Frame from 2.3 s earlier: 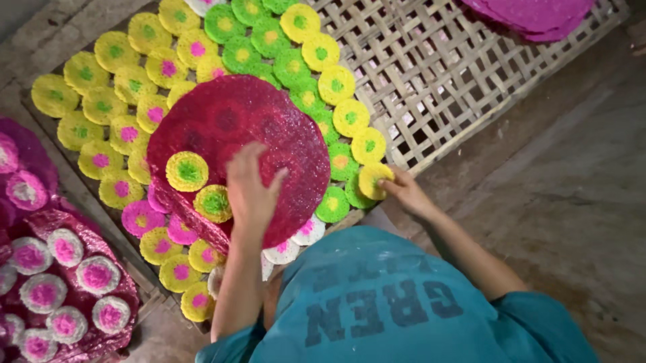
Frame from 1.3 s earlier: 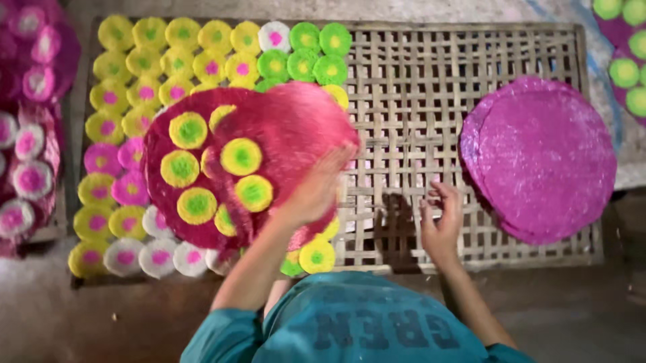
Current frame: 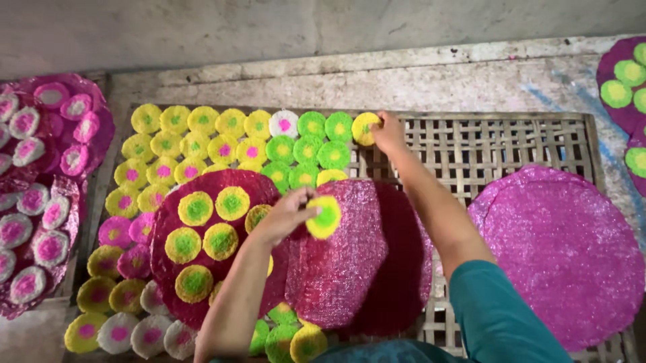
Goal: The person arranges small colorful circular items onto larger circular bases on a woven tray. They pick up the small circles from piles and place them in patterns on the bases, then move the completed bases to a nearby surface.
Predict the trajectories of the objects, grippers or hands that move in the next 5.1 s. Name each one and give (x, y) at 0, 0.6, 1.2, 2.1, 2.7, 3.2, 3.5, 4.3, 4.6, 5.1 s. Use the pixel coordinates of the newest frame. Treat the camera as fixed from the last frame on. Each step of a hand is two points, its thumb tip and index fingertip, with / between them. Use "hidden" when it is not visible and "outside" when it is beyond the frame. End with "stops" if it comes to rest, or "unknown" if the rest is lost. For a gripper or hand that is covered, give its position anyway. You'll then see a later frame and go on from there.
round dark red sheet: (353, 257) (353, 257) (353, 257) (444, 263) (509, 267) stops
yellow disc with green center: (366, 128) (348, 126) stops
yellow disc with green center: (323, 216) (402, 125) (388, 124) (366, 130) stops
yellow disc with green center: (232, 203) (232, 203) (232, 203) (222, 195) (346, 159) (339, 156) stops
yellow disc with green center: (259, 219) (259, 219) (259, 219) (259, 219) (248, 216) (256, 217) (348, 173) (362, 156) stops
yellow disc with green center: (196, 208) (196, 208) (196, 208) (196, 208) (196, 208) (196, 208) (196, 208) (247, 194) (333, 185) (336, 181)
left hand: (321, 211)/(318, 206) (378, 150)/(374, 138) (361, 181)/(369, 167) (220, 207)/(212, 199) (258, 219)/(247, 198) (257, 221)/(250, 213) (255, 201)/(240, 187) (250, 209)/(241, 201) (253, 222)/(241, 202) (220, 231)/(212, 229)
right hand: (371, 124)/(375, 117) (403, 127)/(401, 123) (391, 130)/(403, 111) unknown

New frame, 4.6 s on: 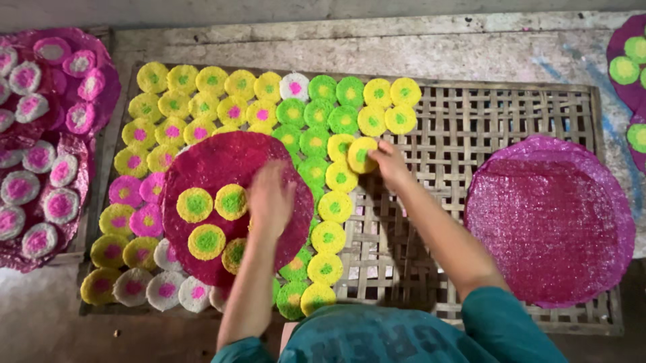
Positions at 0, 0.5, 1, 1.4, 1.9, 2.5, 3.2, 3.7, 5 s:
yellow disc with green center: (363, 154) (372, 147) (375, 146) (377, 155) (357, 162) stops
yellow disc with green center: (231, 202) (254, 191) (393, 160) (402, 151) (386, 162) stops
yellow disc with green center: (236, 256) (236, 256) (236, 256) (236, 256) (238, 266) (355, 185) (362, 177) stops
yellow disc with green center: (273, 227) (273, 227) (273, 227) (273, 227) (273, 227) (238, 256) (320, 252) (363, 199) (359, 200)
yellow disc with green center: (195, 205) (195, 205) (195, 205) (195, 205) (195, 205) (195, 205) (195, 205) (197, 205) (354, 228)
yellow disc with green center: (207, 242) (207, 242) (207, 242) (207, 242) (207, 242) (207, 242) (207, 242) (207, 242) (247, 243)
left hand: (293, 182)/(281, 162) (259, 189)/(250, 188) (384, 153)/(379, 144) (373, 157)/(371, 144) (267, 239)/(256, 226) (244, 255)/(226, 235) (316, 265)/(303, 242) (195, 219)/(177, 205) (249, 258)/(248, 248)
right hand: (369, 150)/(366, 142) (359, 157)/(361, 149) (400, 158)/(397, 148) (410, 147)/(415, 134) (327, 233)/(323, 225) (364, 179)/(361, 170) (334, 233)/(323, 236) (365, 199)/(370, 187) (341, 244)/(346, 235)

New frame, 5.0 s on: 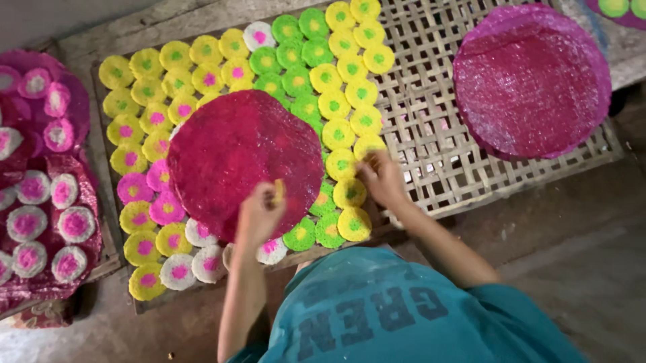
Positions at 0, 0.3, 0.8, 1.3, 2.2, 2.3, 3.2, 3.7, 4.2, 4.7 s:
round dark red sheet: (245, 166) (245, 166) (240, 159) (436, 97) (509, 100) stops
round dark red sheet: (40, 232) (40, 232) (40, 232) (40, 232) (40, 232) (40, 232) (102, 265) (51, 285) outside outside
yellow disc with green center: (369, 149) (362, 138) stops
yellow disc with green center: (278, 193) (359, 187) (376, 178) hidden hidden hidden hidden hidden hidden hidden
white disc with pink center: (64, 191) (64, 191) (64, 191) (64, 191) (64, 191) (64, 191) (64, 191) (83, 234) outside outside
white disc with pink center: (33, 188) (33, 188) (33, 188) (33, 188) (33, 188) (33, 188) (33, 188) (38, 238) outside outside
white disc with pink center: hidden hidden hidden hidden hidden hidden (39, 246) outside outside outside
white disc with pink center: hidden hidden hidden hidden hidden hidden (27, 288) outside outside outside
white disc with pink center: (26, 223) (26, 223) (26, 223) (26, 223) (26, 223) (26, 223) (26, 223) (20, 280) outside outside
white disc with pink center: (76, 224) (76, 224) (76, 224) (76, 224) (76, 224) (76, 224) (76, 224) (96, 276) outside outside
white disc with pink center: (28, 286) (28, 286) (28, 286) (28, 286) (28, 286) (28, 286) (28, 286) outside outside outside
white disc with pink center: (28, 259) (28, 259) (28, 259) (28, 259) (28, 259) (28, 259) (28, 259) (2, 324) outside outside
white disc with pink center: (69, 263) (69, 263) (69, 263) (69, 263) (69, 263) (69, 263) (69, 263) (66, 331) outside outside
left hand: (285, 203)/(281, 195) (345, 191)/(333, 169) (308, 168)/(307, 149) (458, 184)/(458, 147) (310, 288)/(298, 273) (273, 327)/(260, 315) (56, 317)/(17, 325) outside outside outside
right hand: (365, 164)/(367, 154) (368, 185)/(362, 178) (383, 172)/(389, 158) (503, 105)/(504, 98) (347, 193)/(347, 176) (290, 233)/(285, 217) (124, 211)/(124, 199) (45, 221)/(57, 219) outside outside/(1, 218)

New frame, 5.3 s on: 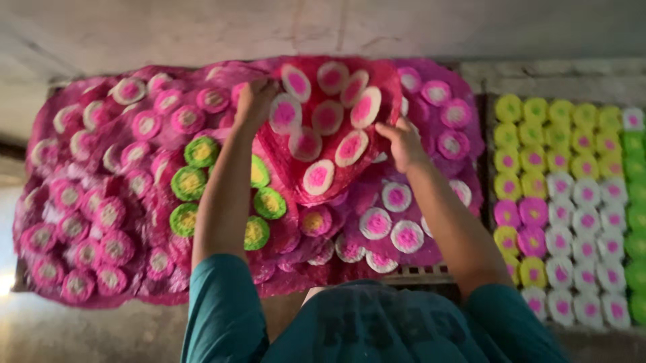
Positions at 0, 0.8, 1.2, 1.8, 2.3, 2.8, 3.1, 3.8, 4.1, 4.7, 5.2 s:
round dark red sheet: (328, 126) (633, 217) (644, 179) stops
round magenta sheet with pink discs: hidden (561, 202) (532, 181) stops
white disc with pink center: (365, 107) outside outside outside outside outside stops
white disc with pink center: (354, 88) outside outside outside outside outside outside outside stops
white disc with pink center: (333, 78) outside outside outside outside (628, 151) (621, 161) outside outside stops
white disc with pink center: (296, 83) (624, 154) outside outside outside outside outside (602, 132) (617, 132) outside outside
white disc with pink center: (327, 117) outside outside outside outside outside outside outside outside outside (634, 172)
white disc with pink center: (351, 148) (642, 260) outside stops
white disc with pink center: (285, 113) (605, 176) (622, 142) stops
white disc with pink center: (306, 143) (594, 209) (584, 176) stops
white disc with pink center: (319, 177) (643, 265) outside stops
left hand: (277, 86)/(280, 89) (593, 142)/(582, 140) outside outside outside (634, 148)/(630, 129) (634, 161)/(621, 155) (572, 140)/(563, 122) (591, 138)/(577, 124) outside (622, 183)/(610, 174)
right hand: (382, 128)/(379, 114) outside outside outside outside outside outside outside outside outside outside

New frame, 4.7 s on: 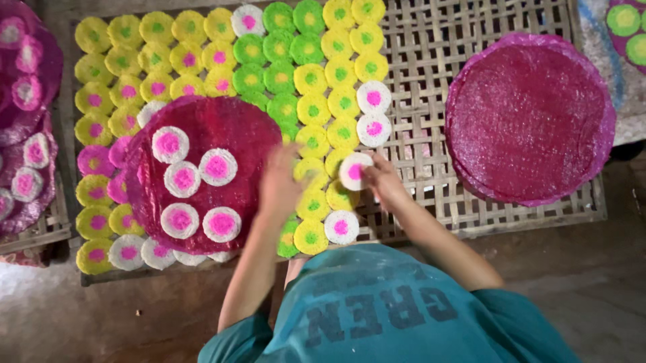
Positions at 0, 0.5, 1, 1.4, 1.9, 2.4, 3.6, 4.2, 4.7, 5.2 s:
round dark red sheet: (210, 174) (210, 174) (210, 174) (210, 174) (210, 174) (199, 180) (407, 143) (431, 118) stops
white disc with pink center: (356, 171) (373, 161) (374, 154) stops
white disc with pink center: (217, 166) (223, 165) (359, 208) (372, 200) (369, 184) stops
white disc with pink center: (221, 224) (221, 224) (221, 224) (220, 233) (360, 243) (360, 240) hidden hidden hidden hidden
white disc with pink center: (170, 144) (170, 144) (170, 144) (170, 144) (170, 144) (170, 144) (408, 85) (428, 24) outside outside
white disc with pink center: (182, 178) (182, 178) (182, 178) (182, 178) (182, 178) (182, 178) (381, 121) (392, 114) (410, 72) (451, 15)
white disc with pink center: (180, 220) (180, 220) (180, 220) (180, 220) (180, 220) (180, 220) (389, 143) (425, 96) stops
left hand: (307, 172)/(293, 144) (225, 177)/(219, 167) (237, 218)/(230, 194) (216, 234)/(208, 227) (352, 253)/(348, 231) (275, 190)/(265, 176) (468, 162)/(461, 148) (388, 112)/(381, 105) (409, 71)/(402, 65) (446, 63)/(438, 41)
right hand: (363, 164)/(358, 152) (379, 161)/(385, 145) (366, 209)/(363, 199) (379, 197)/(382, 184) (377, 232)/(369, 220) (369, 227)/(377, 209) (498, 93)/(494, 85) (432, 16)/(427, 16) outside (452, 16)/(448, 10)

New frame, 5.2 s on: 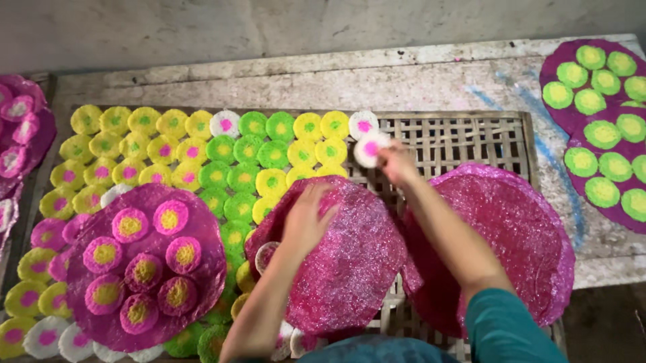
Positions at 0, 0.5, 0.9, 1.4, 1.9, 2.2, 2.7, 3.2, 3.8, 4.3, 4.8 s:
stack of round magenta sheets: (492, 250) (492, 250) (492, 250) (492, 250) (492, 250) (492, 250) (492, 250) (492, 250) (459, 241) (462, 241) (482, 262)
round dark red sheet: (328, 254) (328, 254) (328, 254) (328, 254) (328, 254) (328, 254) (332, 253) (476, 248) (450, 246) (461, 250) (469, 296)
white disc with pink center: (371, 149) (391, 127) (392, 128) (392, 128) (384, 131) (384, 135) (384, 121) stops
white disc with pink center: (268, 258) (282, 263) (333, 215) (411, 130) stops
left hand: (335, 209)/(328, 190) (276, 263)/(269, 256) (336, 224)/(328, 212) (334, 245)/(329, 231) (324, 249)/(321, 237) (317, 255)/(313, 242) (303, 255)/(297, 245) (298, 257)/(294, 246) (317, 259)/(315, 248) (301, 275)/(297, 264) (227, 303)/(219, 295)
right hand: (375, 149)/(374, 142) (394, 125)/(398, 113) (352, 192)/(337, 201) (419, 124)/(416, 113) (388, 130)/(380, 114) (384, 127)/(379, 120) (371, 191)/(373, 186) (556, 239)/(565, 239) (514, 270)/(555, 266) (508, 272)/(550, 262) (512, 263)/(512, 242)

